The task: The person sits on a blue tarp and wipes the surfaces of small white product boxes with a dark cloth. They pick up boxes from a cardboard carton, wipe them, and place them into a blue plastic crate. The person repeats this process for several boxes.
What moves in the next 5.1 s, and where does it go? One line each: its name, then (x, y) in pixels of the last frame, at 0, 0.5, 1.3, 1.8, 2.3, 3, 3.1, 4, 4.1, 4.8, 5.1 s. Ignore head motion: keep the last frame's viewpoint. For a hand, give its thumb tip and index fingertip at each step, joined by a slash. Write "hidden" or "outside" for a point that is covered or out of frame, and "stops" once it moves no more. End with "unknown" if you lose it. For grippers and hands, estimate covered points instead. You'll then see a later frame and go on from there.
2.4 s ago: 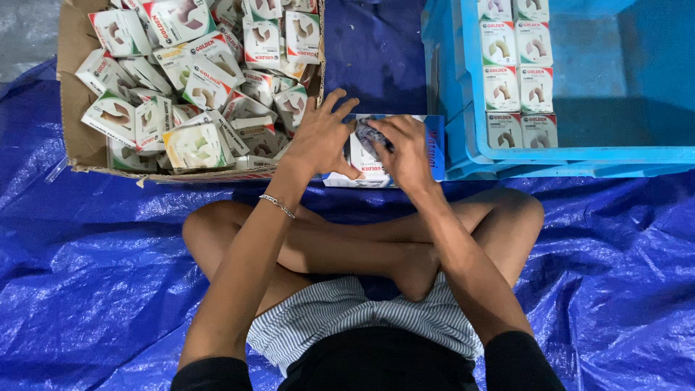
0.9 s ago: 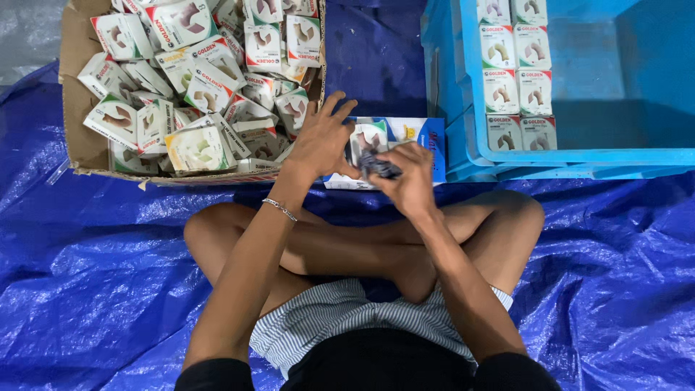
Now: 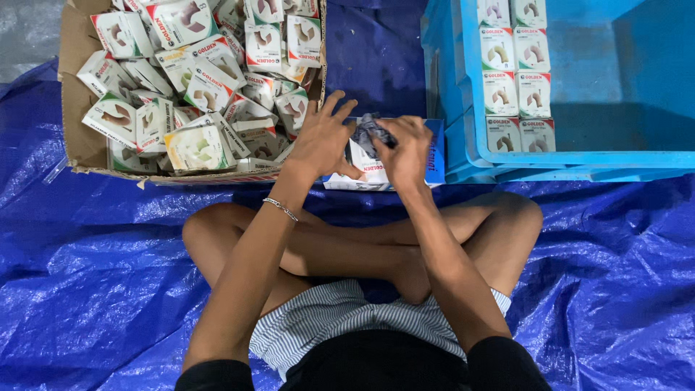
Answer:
dark patterned cloth: (372, 134) (378, 142) (364, 144) (367, 132) (375, 139) (368, 135) (364, 144) (380, 161) (383, 152) (382, 147) (391, 131)
small white Golden product box: (368, 161) (369, 161) (366, 159) (366, 159) (368, 160) (367, 160) (368, 162) (367, 146) (367, 148) (368, 152) (369, 154)
right hand: (372, 139)/(375, 125) (380, 148)/(384, 135) (360, 150)/(362, 135) (369, 141)/(368, 126) (377, 142)/(379, 128) (366, 140)/(366, 125) (362, 150)/(362, 136) (378, 165)/(384, 152) (383, 153)/(389, 143) (384, 147)/(391, 135) (394, 131)/(398, 119)

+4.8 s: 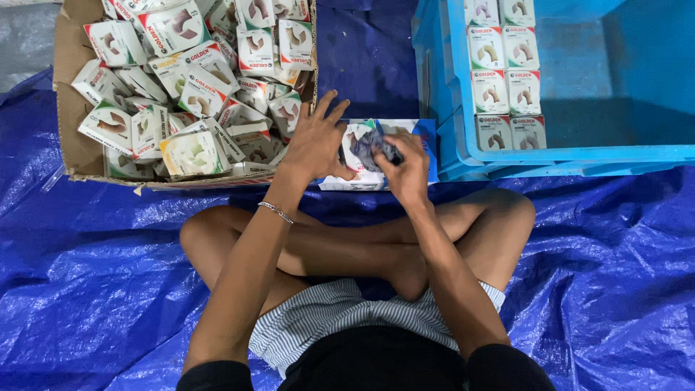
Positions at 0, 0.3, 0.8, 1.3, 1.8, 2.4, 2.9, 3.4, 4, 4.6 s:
dark patterned cloth: (374, 148) (382, 133) (379, 143) (377, 156) (375, 169) stops
small white Golden product box: (361, 153) (361, 155) (348, 149) (379, 122) (462, 54) (508, 6) (491, 1) stops
left hand: (354, 180)/(342, 131) (355, 181)/(345, 126) (338, 181)/(333, 122) (364, 161)/(358, 92) (434, 102)/(442, 21) (484, 47)/outside (467, 29)/(470, 32) (461, 43)/(475, 24) (477, 32)/(475, 32) (369, 116)/(359, 113)
right hand: (376, 148)/(383, 136) (386, 132)/(389, 120) (383, 146)/(380, 129) (374, 172)/(405, 88) (473, 96)/(486, 9) (517, 40)/outside (498, 33)/outside (483, 34)/(482, 0) (504, 17)/(510, 28) (372, 106)/(374, 108)

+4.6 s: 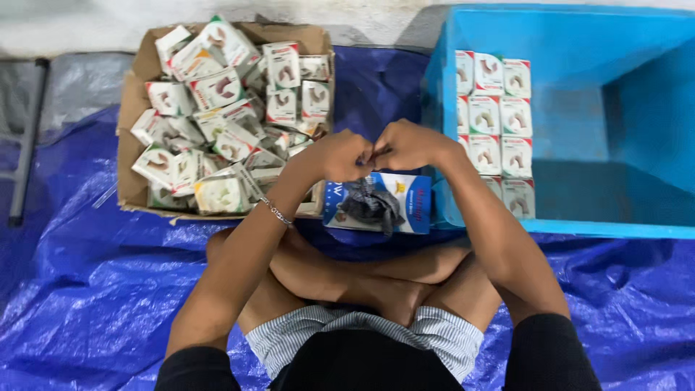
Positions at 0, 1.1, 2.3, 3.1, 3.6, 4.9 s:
dark patterned cloth: (370, 203) (370, 203) (370, 203) (387, 209) (371, 186) (369, 192)
small white Golden product box: (303, 151) hidden (321, 170) (352, 199) (360, 202) (363, 206)
left hand: (368, 173)/(360, 168) (291, 163)/(288, 167) (301, 197)/(318, 134) (344, 227)/(345, 180) (349, 225)/(351, 177) (350, 225)/(355, 180)
right hand: (369, 167)/(371, 168) (310, 158)/(317, 159) (315, 144)/(310, 140) (387, 208)/(376, 185) (376, 200)/(367, 180) (360, 199)/(359, 189)

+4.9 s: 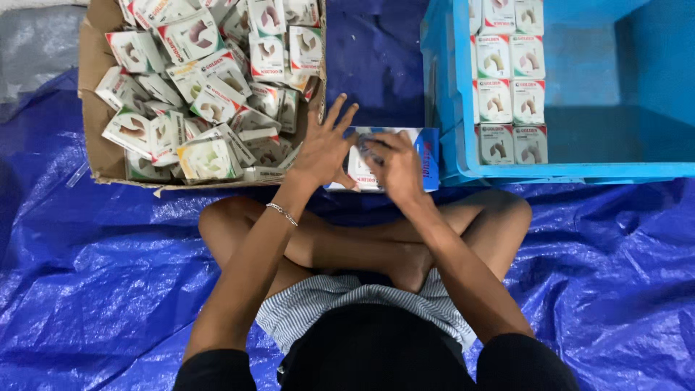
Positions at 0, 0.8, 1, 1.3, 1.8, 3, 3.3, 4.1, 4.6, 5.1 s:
dark patterned cloth: (371, 149) (371, 174) (379, 147) (372, 179) (369, 170) (366, 166) (385, 159) (375, 150) (386, 151) (388, 165)
right hand: (363, 156)/(361, 145) (360, 186)/(365, 174) (373, 149)/(372, 145) (360, 188)/(365, 178) (353, 178)/(361, 171) (354, 171)/(355, 168) (373, 160)/(377, 158) (361, 150)/(362, 148) (372, 147)/(376, 144) (375, 164)/(376, 162)

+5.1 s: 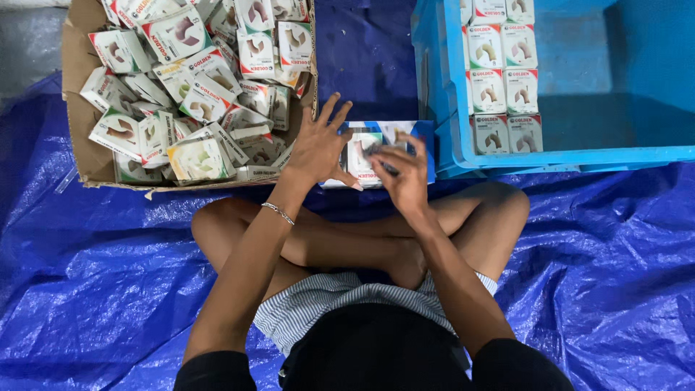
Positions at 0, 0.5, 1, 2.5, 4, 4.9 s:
dark patterned cloth: (383, 159) (376, 170) (368, 169) (396, 148) (362, 154) (396, 163)
small white Golden product box: (365, 156) (365, 154) (365, 152) (367, 155) (357, 152) (368, 142)
left hand: (354, 184)/(349, 136) (356, 184)/(350, 133) (354, 184)/(347, 135) (354, 180)/(351, 124) (360, 159)/(342, 148) (363, 159)/(346, 147)
right hand: (370, 158)/(371, 156) (363, 170)/(365, 168) (353, 172)/(355, 170) (366, 155)/(378, 131) (361, 159)/(361, 144) (381, 163)/(378, 126)

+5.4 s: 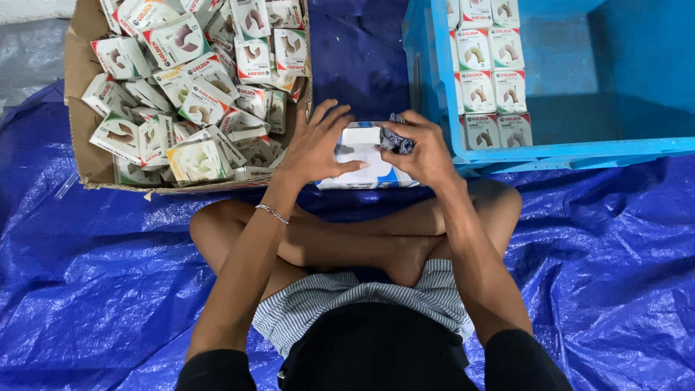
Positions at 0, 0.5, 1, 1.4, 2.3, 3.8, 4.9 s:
dark patterned cloth: (397, 139) (382, 143) (355, 155) (402, 130) (377, 148) (375, 133) (391, 165)
left hand: (364, 166)/(353, 121) (363, 162)/(353, 151) (354, 168)/(349, 153) (360, 161)/(349, 152) (364, 166)/(357, 137) (361, 159)/(345, 151) (359, 156)/(345, 146)
right hand: (380, 148)/(381, 124) (379, 151)/(373, 125) (352, 163)/(353, 148) (396, 124)/(400, 114) (368, 155)/(362, 136) (378, 147)/(374, 133) (375, 155)/(384, 129)

